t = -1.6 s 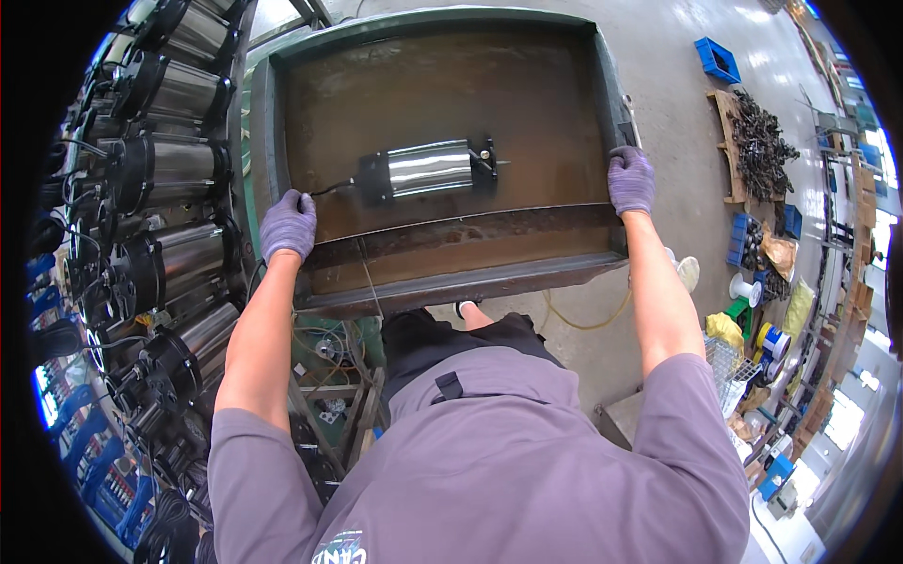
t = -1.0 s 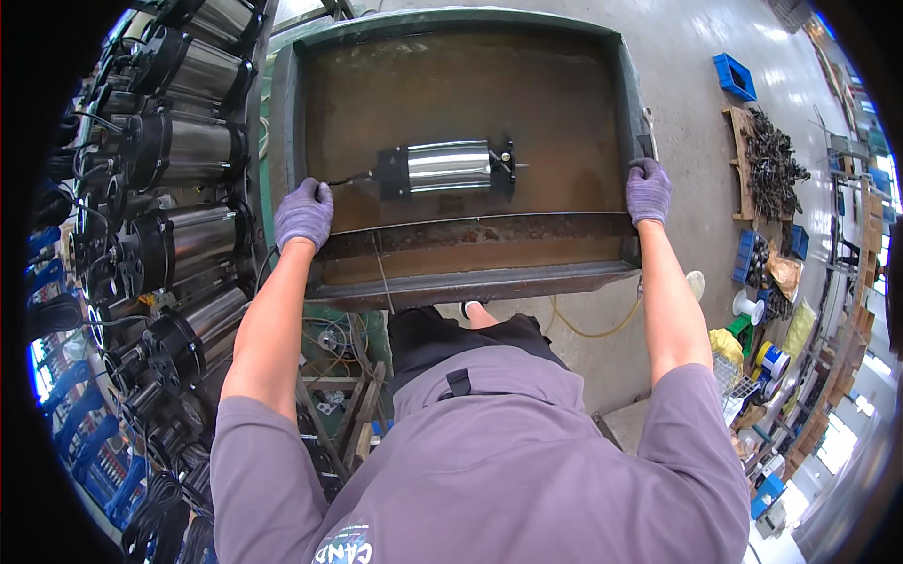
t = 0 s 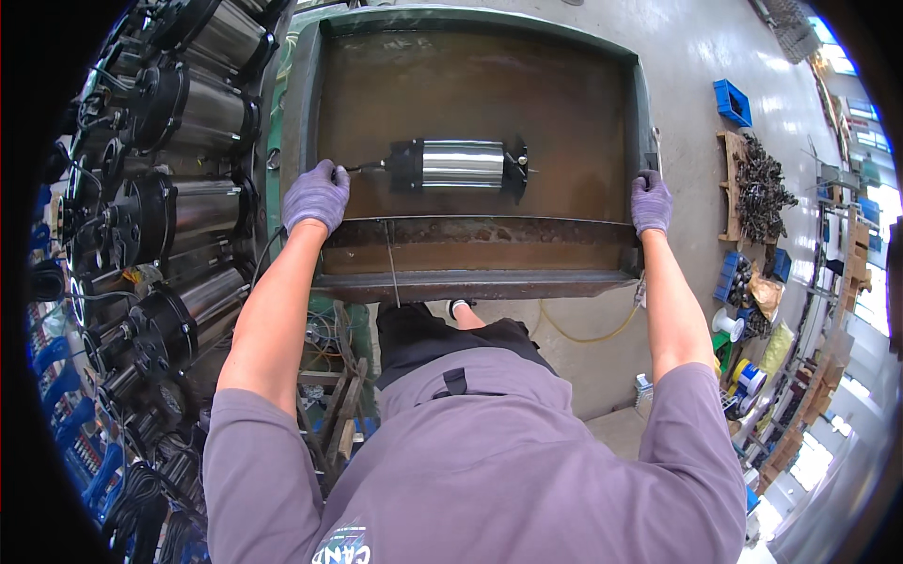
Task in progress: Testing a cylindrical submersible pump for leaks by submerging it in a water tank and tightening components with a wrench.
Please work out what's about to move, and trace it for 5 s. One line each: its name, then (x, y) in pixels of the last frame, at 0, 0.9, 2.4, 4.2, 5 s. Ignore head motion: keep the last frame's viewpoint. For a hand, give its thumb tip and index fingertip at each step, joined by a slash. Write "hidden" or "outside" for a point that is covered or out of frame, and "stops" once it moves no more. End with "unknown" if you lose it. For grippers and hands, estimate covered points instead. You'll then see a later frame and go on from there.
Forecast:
left hand: (339, 167)/(329, 175) (353, 169)/(344, 178) (357, 174)/(348, 183) (355, 173)/(344, 183) (352, 169)/(342, 180)
right hand: (641, 177)/(642, 173) (520, 162)/(512, 154) (515, 188)/(525, 188) (531, 177)/(530, 161) (535, 174)/(532, 162)

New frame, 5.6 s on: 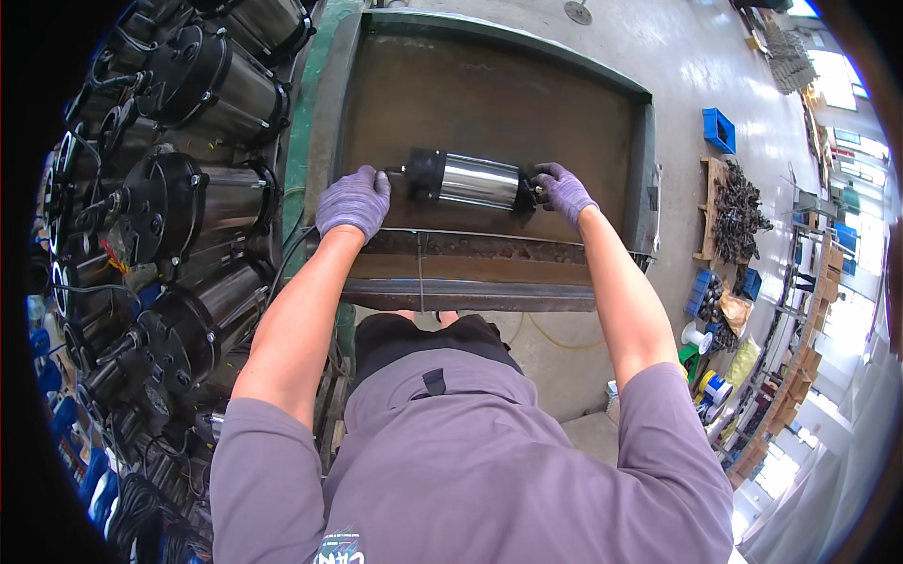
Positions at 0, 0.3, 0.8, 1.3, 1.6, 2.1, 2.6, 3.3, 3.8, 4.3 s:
cylindrical steel submersible pump: (473, 182) (472, 182) (479, 172) (554, 154) (581, 179) (487, 275) (465, 227) (465, 287) (468, 287) (463, 274)
left hand: (380, 173)/(366, 182) (380, 175)/(366, 182) (374, 164)/(362, 173) (395, 165)/(381, 158) (409, 176)/(392, 177) (285, 251)/(290, 271) (281, 190)/(285, 218) (326, 281)/(326, 305) (323, 327)/(330, 336) (347, 286)/(348, 302)
right hand: (538, 176)/(534, 169) (524, 181)/(516, 174) (540, 157)/(528, 155) (620, 120)/(606, 121) (671, 150)/(653, 148) (592, 235)/(571, 228) (515, 128)/(515, 128) (546, 285)/(533, 273) (566, 283)/(561, 272) (537, 248)/(536, 257)

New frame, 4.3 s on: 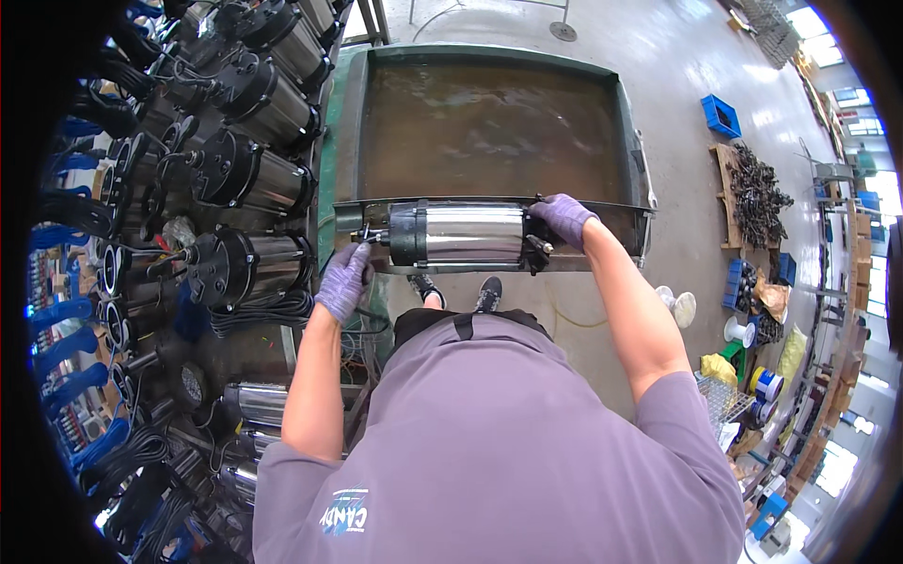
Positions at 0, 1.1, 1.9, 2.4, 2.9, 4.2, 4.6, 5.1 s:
left hand: (368, 246)/(369, 263) (360, 256)/(354, 255) (374, 201)/(372, 207) (376, 197)/(374, 213) (377, 228)/(374, 210) (365, 203)/(371, 223) (364, 203)/(371, 218) (344, 201)/(347, 222)
right hand: (531, 208)/(535, 221) (533, 235)/(543, 236) (550, 203)/(552, 194) (546, 206)/(547, 199) (544, 210)/(546, 202) (551, 205)/(552, 196) stops

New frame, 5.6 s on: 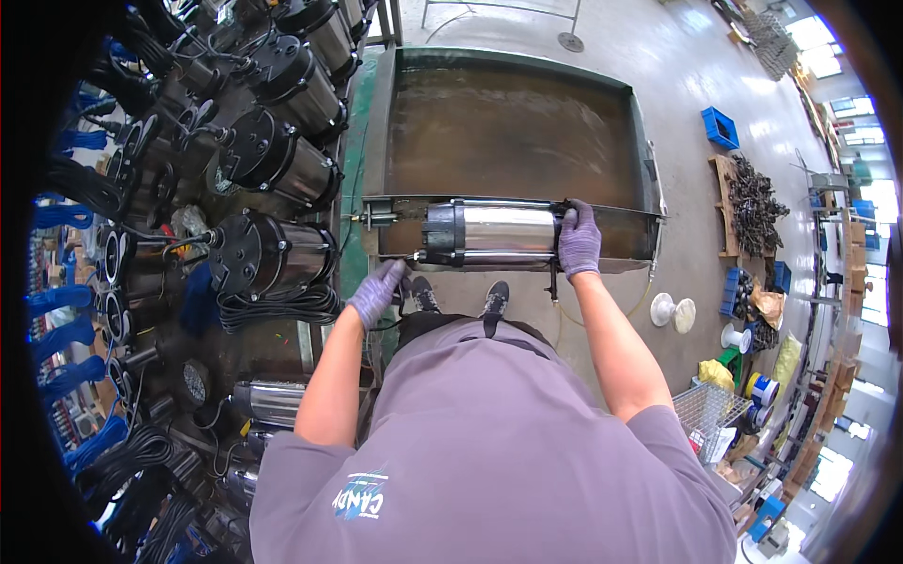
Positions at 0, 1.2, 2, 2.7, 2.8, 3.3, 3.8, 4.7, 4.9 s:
small metal wrench: hidden hidden (560, 222) (563, 213) (558, 211) (566, 207) (563, 206) stops
left hand: (397, 256)/(404, 275) (397, 215)/(401, 231) (397, 213)/(398, 223) (399, 213)/(403, 222) (397, 213)/(401, 223) stops
right hand: (571, 209)/(574, 202) (558, 194)/(559, 208) (572, 230)/(580, 216) (583, 235)/(565, 229) (577, 233)/(563, 223) (584, 233)/(579, 219) (577, 228)/(573, 212) (576, 223)/(565, 212) (574, 225)/(563, 217)

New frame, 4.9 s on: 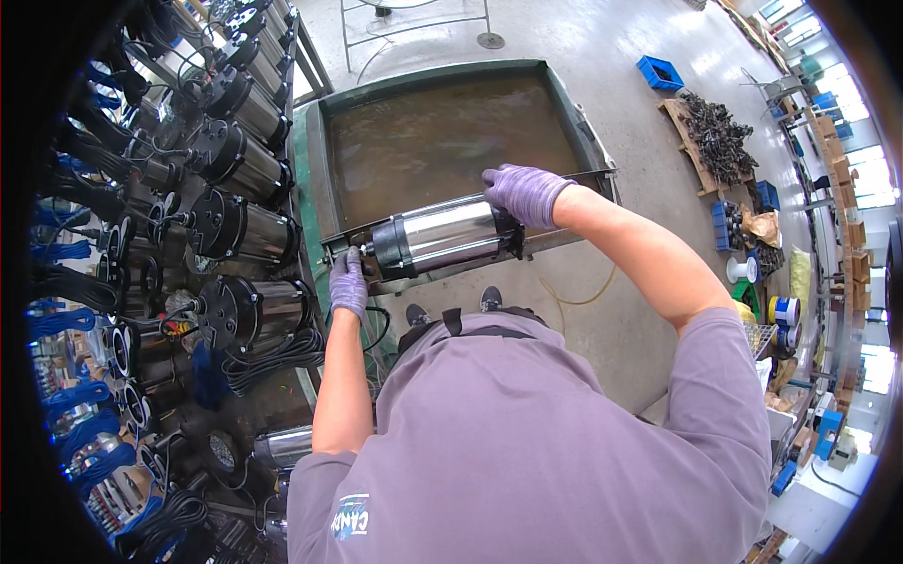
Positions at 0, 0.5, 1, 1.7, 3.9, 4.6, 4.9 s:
cylindrical steel submersible pump: (444, 234) (440, 235) (435, 242) (452, 231) (276, 379) (276, 390) (276, 390)
coiled black power cable: (274, 360) (274, 360) (274, 362) (275, 364) (172, 539) (143, 496) (118, 514)
small metal wrench: (492, 186) (594, 149) (606, 191) hidden hidden hidden hidden
left hand: (352, 248)/(360, 257) (345, 254)/(351, 262) (340, 313)/(330, 308) (284, 341)/(283, 382) unknown
right hand: (511, 204)/(499, 201) (610, 158)/(609, 154) (608, 203)/(616, 206) (506, 194)/(510, 189) (305, 344)/(324, 341) (326, 332)/(343, 328) (364, 287)/(377, 298)

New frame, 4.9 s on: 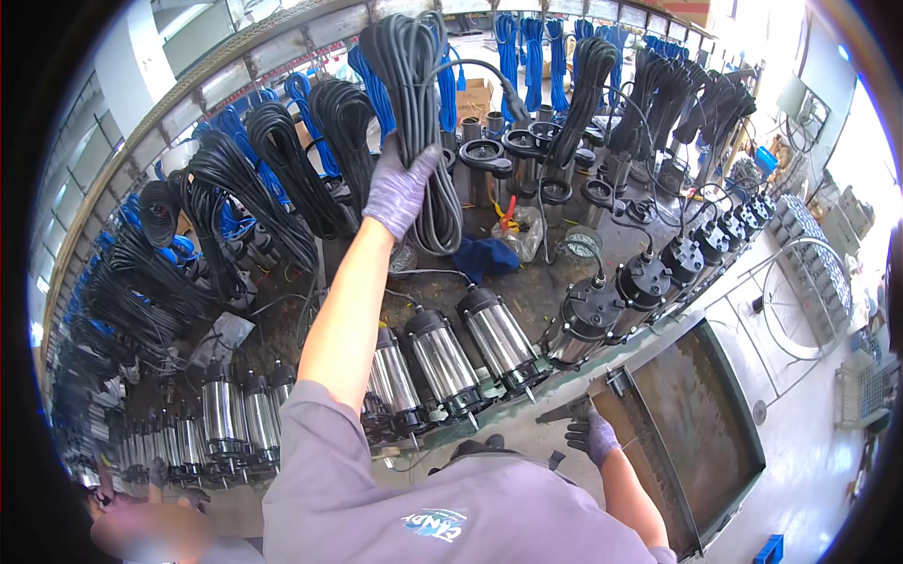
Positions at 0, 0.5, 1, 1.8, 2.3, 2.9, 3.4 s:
coiled black power cable: (416, 130) (417, 148) (432, 149) (437, 140) stops
left hand: (442, 148)/(419, 129) (433, 152)/(425, 144) (431, 157)/(442, 157) (579, 291)/(573, 280) (606, 255)/(604, 278) (654, 409)/(647, 420) (660, 455)/(662, 464)
right hand: (590, 408)/(575, 418) (605, 416)/(591, 426) (602, 436)/(587, 445) (611, 458)/(601, 459) (611, 473)/(600, 474) (627, 435)/(628, 442) (646, 467)/(657, 475)

